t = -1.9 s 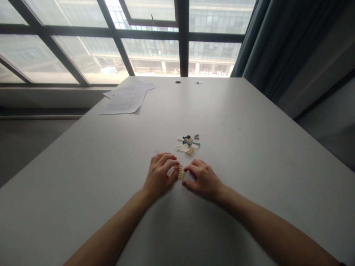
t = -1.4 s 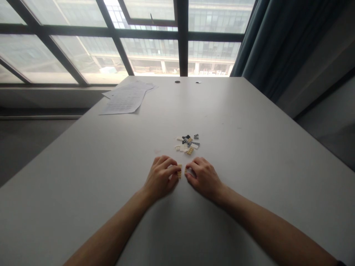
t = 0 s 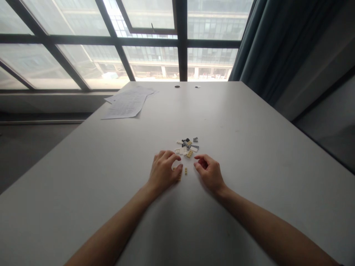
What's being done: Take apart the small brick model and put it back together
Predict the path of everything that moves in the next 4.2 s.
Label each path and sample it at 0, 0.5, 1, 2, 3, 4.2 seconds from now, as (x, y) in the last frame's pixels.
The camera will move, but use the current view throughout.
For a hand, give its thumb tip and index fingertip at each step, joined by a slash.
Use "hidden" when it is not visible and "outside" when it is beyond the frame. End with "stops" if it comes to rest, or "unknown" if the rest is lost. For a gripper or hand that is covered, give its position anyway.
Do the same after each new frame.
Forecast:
tan 2x4 brick: (189, 154) (191, 152) (191, 166) (191, 169) (192, 169) (173, 193)
left hand: (181, 163)/(181, 161) (193, 152)/(189, 152) (189, 168)/(187, 169) (192, 172)/(192, 165) (195, 176)/(190, 173) (178, 202)/(173, 189)
right hand: (196, 163)/(195, 159) (198, 160)/(196, 158) (194, 168)/(192, 164) (196, 166)/(189, 161) (194, 169)/(189, 165) (195, 168)/(190, 166)

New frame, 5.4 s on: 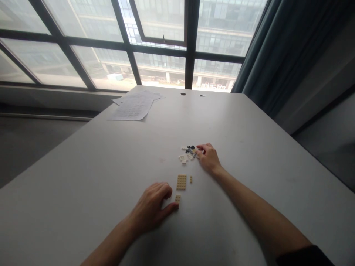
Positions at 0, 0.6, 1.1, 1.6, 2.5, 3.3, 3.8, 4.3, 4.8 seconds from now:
white rectangular tile: (190, 156) (190, 156) (190, 156) (190, 156) hidden (204, 190) (195, 210) (191, 205) (192, 207)
left hand: (175, 202)/(167, 202) (167, 196)/(165, 200) (174, 204)/(178, 198) (177, 205)/(179, 196) (177, 202)/(177, 197) (184, 211)/(186, 204) (185, 216)/(195, 213) (188, 211)/(188, 213) (192, 218)/(190, 218)
right hand: (198, 151)/(197, 148) (199, 156)/(197, 152) (201, 157)/(199, 153) (203, 155)/(201, 150) (189, 159)/(187, 155) (210, 193)/(203, 187) (197, 213)/(192, 215) (197, 215)/(198, 205) (192, 219)/(193, 203)

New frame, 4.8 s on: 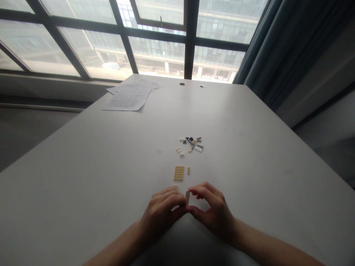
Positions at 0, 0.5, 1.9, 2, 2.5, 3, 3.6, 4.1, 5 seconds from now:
white rectangular tile: (187, 198) (188, 198) (193, 172) (194, 172) (194, 172) (194, 172) (194, 172) (194, 172) hidden
white rectangular tile: (199, 149) (199, 149) (199, 149) (199, 149) (199, 149) (199, 149) (200, 152) (201, 155) (204, 160)
left hand: (188, 208)/(185, 209) (187, 208)/(186, 206) (178, 155)/(179, 150) (180, 153)/(181, 150) (200, 152)/(194, 145) (199, 149)/(194, 146) (198, 149)/(195, 146) (203, 158)/(200, 154) (203, 161)/(204, 162)
right hand: (188, 209)/(189, 194) (189, 207)/(189, 195) (195, 176)/(195, 168) (196, 174)/(195, 167) (202, 167)/(199, 164) (201, 167)/(198, 165) (201, 167)/(198, 165) (207, 158)/(204, 159) (206, 162)/(205, 161)

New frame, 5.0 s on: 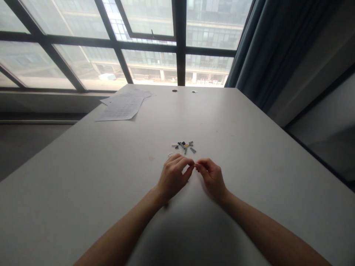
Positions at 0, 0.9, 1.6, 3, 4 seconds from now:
white rectangular tile: (195, 164) (194, 164) (194, 165) (189, 175) (190, 175)
left hand: (194, 165)/(194, 167) (193, 166)/(196, 164) (192, 169)/(197, 169) (187, 182)/(186, 174) (187, 181)/(188, 173)
right hand: (197, 165)/(197, 165) (197, 166)/(197, 167) (196, 169)/(196, 165) (193, 180)/(191, 172) (192, 180)/(191, 173)

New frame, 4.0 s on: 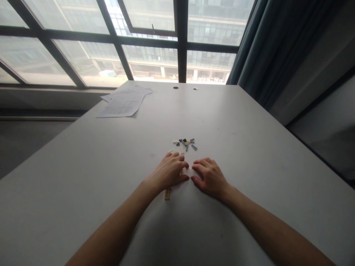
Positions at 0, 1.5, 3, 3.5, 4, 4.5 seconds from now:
narrow white plate: (176, 142) (169, 147) (190, 167) stops
left hand: (188, 178)/(189, 170) (168, 147)/(168, 148) (186, 166)/(189, 169) (188, 168)/(192, 170) (187, 168)/(192, 170) (189, 170)/(195, 171)
right hand: (193, 177)/(192, 170) (195, 170)/(193, 164) (193, 171)/(190, 172) (193, 169)/(192, 167) (195, 167)/(195, 165) (190, 173)/(193, 171)

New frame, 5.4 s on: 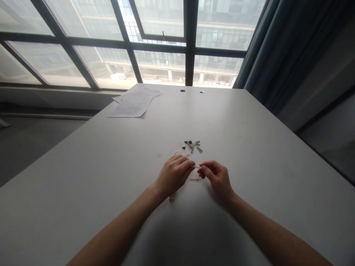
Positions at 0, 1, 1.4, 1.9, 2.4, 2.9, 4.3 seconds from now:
narrow white plate: (197, 167) (199, 166) (198, 166) (197, 166) (196, 166) (197, 165) (210, 174)
left hand: (194, 167)/(195, 167) (196, 168)/(194, 172) (195, 166)/(196, 166) (193, 165)/(198, 163) (193, 166)/(199, 163) (194, 167)/(194, 163) (198, 183)/(195, 184)
right hand: (202, 167)/(201, 167) (203, 165)/(201, 172) (202, 167)/(201, 168) (199, 171)/(202, 169) (197, 173)/(200, 171) (202, 168)/(202, 167) (209, 179)/(208, 172)

